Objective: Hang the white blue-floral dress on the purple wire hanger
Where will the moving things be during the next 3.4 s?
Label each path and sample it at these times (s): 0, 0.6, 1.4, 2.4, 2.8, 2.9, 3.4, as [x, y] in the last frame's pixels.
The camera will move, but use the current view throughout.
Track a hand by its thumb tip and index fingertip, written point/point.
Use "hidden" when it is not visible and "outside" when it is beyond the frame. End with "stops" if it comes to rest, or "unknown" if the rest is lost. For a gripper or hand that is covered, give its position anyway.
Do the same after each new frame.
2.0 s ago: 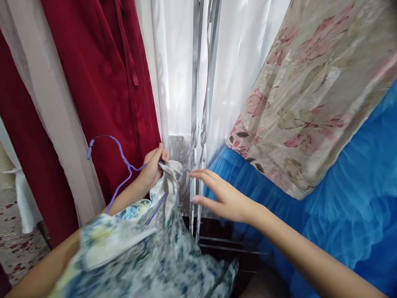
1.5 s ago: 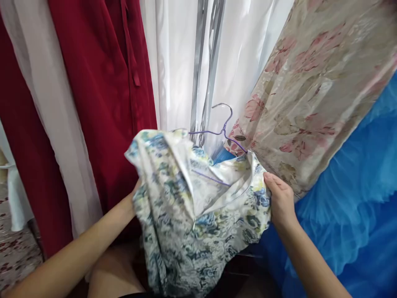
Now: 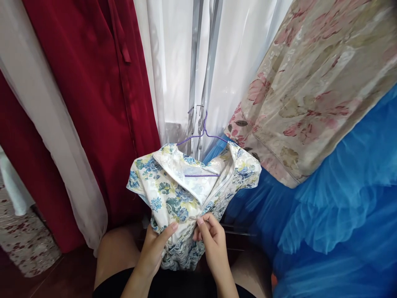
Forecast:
white blue-floral dress: [186, 209] [195, 204] [197, 198] [222, 209] [212, 237] [209, 245] [191, 206]
left hand: [177, 219]/[172, 206] [198, 228]/[198, 230] [198, 176]/[202, 170] [194, 194]/[194, 195] [210, 207]/[213, 209] [204, 227]/[209, 219] [149, 181]/[152, 179]
right hand: [199, 218]/[198, 229] [202, 225]/[203, 237] [211, 155]/[214, 164] [246, 218]/[246, 219] unknown

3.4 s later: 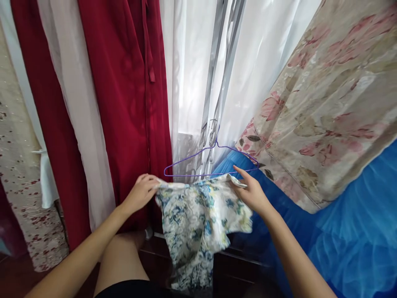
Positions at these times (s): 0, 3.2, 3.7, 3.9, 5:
white blue-floral dress: [198, 219] [184, 212] [181, 213] [188, 204] [185, 195]
left hand: [160, 188]/[162, 187] [179, 233]/[179, 225] [163, 233]/[153, 227] [194, 242]/[194, 240] [174, 140]/[178, 145]
right hand: [232, 183]/[231, 171] [214, 244]/[209, 244] [208, 228]/[206, 242] [195, 243]/[199, 261] [194, 179]/[198, 188]

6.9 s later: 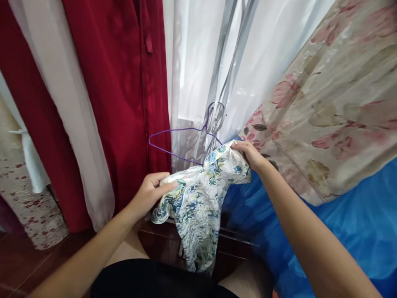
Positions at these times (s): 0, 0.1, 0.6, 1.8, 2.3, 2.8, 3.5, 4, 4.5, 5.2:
white blue-floral dress: [202, 199] [190, 205] [199, 196] [210, 193] [118, 223] [211, 201] [200, 202] [199, 205] [206, 193] [207, 195]
purple wire hanger: [198, 144] [198, 144] [198, 144] [184, 124] [154, 168] [241, 131] [222, 150] stops
left hand: [178, 185]/[170, 191] [163, 182]/[150, 185] [150, 172]/[145, 173] [173, 128]/[174, 132] [193, 151]/[189, 149] unknown
right hand: [233, 147]/[232, 148] [226, 154]/[223, 150] [233, 154]/[228, 158] [250, 135]/[235, 131] [212, 180]/[208, 166] [280, 162]/[273, 164] [212, 222]/[207, 235] [208, 228]/[207, 242] [229, 181]/[231, 198] [217, 171]/[218, 180]

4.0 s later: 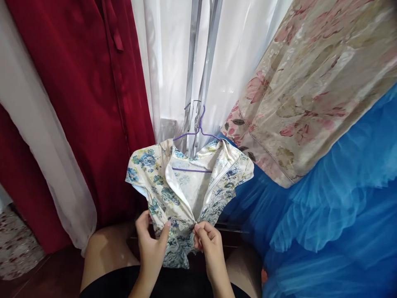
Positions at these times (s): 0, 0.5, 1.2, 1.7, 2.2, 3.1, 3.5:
white blue-floral dress: [185, 203] [190, 190] [188, 191] [201, 193] [215, 191] [208, 243] [179, 196]
left hand: [171, 222]/[158, 211] [191, 234]/[197, 237] [183, 139]/[186, 140] [162, 181]/[162, 182] [198, 198]/[201, 199] [173, 234]/[166, 238] [141, 151]/[146, 151]
right hand: [195, 223]/[194, 237] [209, 175]/[212, 191] [198, 167]/[200, 175] [212, 199]/[209, 204] [206, 215]/[210, 202] [231, 209]/[234, 221] [211, 163]/[206, 159]

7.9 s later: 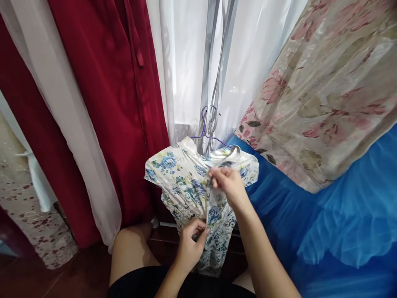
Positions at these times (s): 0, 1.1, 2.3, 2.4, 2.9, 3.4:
white blue-floral dress: [198, 199] [197, 182] [233, 212] [224, 199] [200, 196] [200, 197]
left hand: [208, 228]/[205, 234] [145, 157]/[144, 156] [203, 213]/[198, 214] [198, 202]/[194, 204] [150, 174]/[152, 174] [166, 140]/[160, 136]
right hand: [208, 169]/[208, 180] [197, 188]/[203, 197] [258, 162]/[264, 163] [242, 145]/[246, 148] [227, 155]/[224, 161] [242, 154]/[229, 164]

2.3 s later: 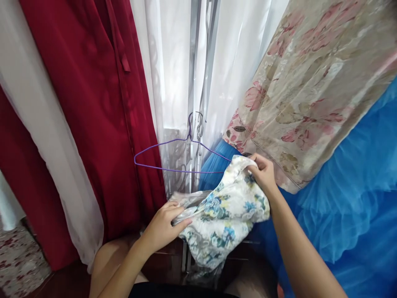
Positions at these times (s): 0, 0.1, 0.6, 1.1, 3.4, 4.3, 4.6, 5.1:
white blue-floral dress: [220, 217] [211, 204] [189, 202] [188, 203] [188, 211] [194, 209] [201, 199] [195, 204]
purple wire hanger: [189, 155] [189, 155] [189, 155] [184, 150] [206, 152] stops
left hand: [190, 221]/[186, 221] [185, 209]/[181, 212] [137, 182]/[139, 181] [153, 146]/[147, 141] [180, 231]/[181, 219] [174, 234]/[170, 228] [202, 234]/[202, 242] [195, 207]/[199, 203]
right hand: [243, 166]/[248, 167] [228, 149]/[232, 153] [213, 160]/[212, 166] [228, 158]/[217, 169] [198, 237]/[194, 239] [205, 234]/[209, 248] [211, 217]/[214, 227] [208, 163]/[207, 169]

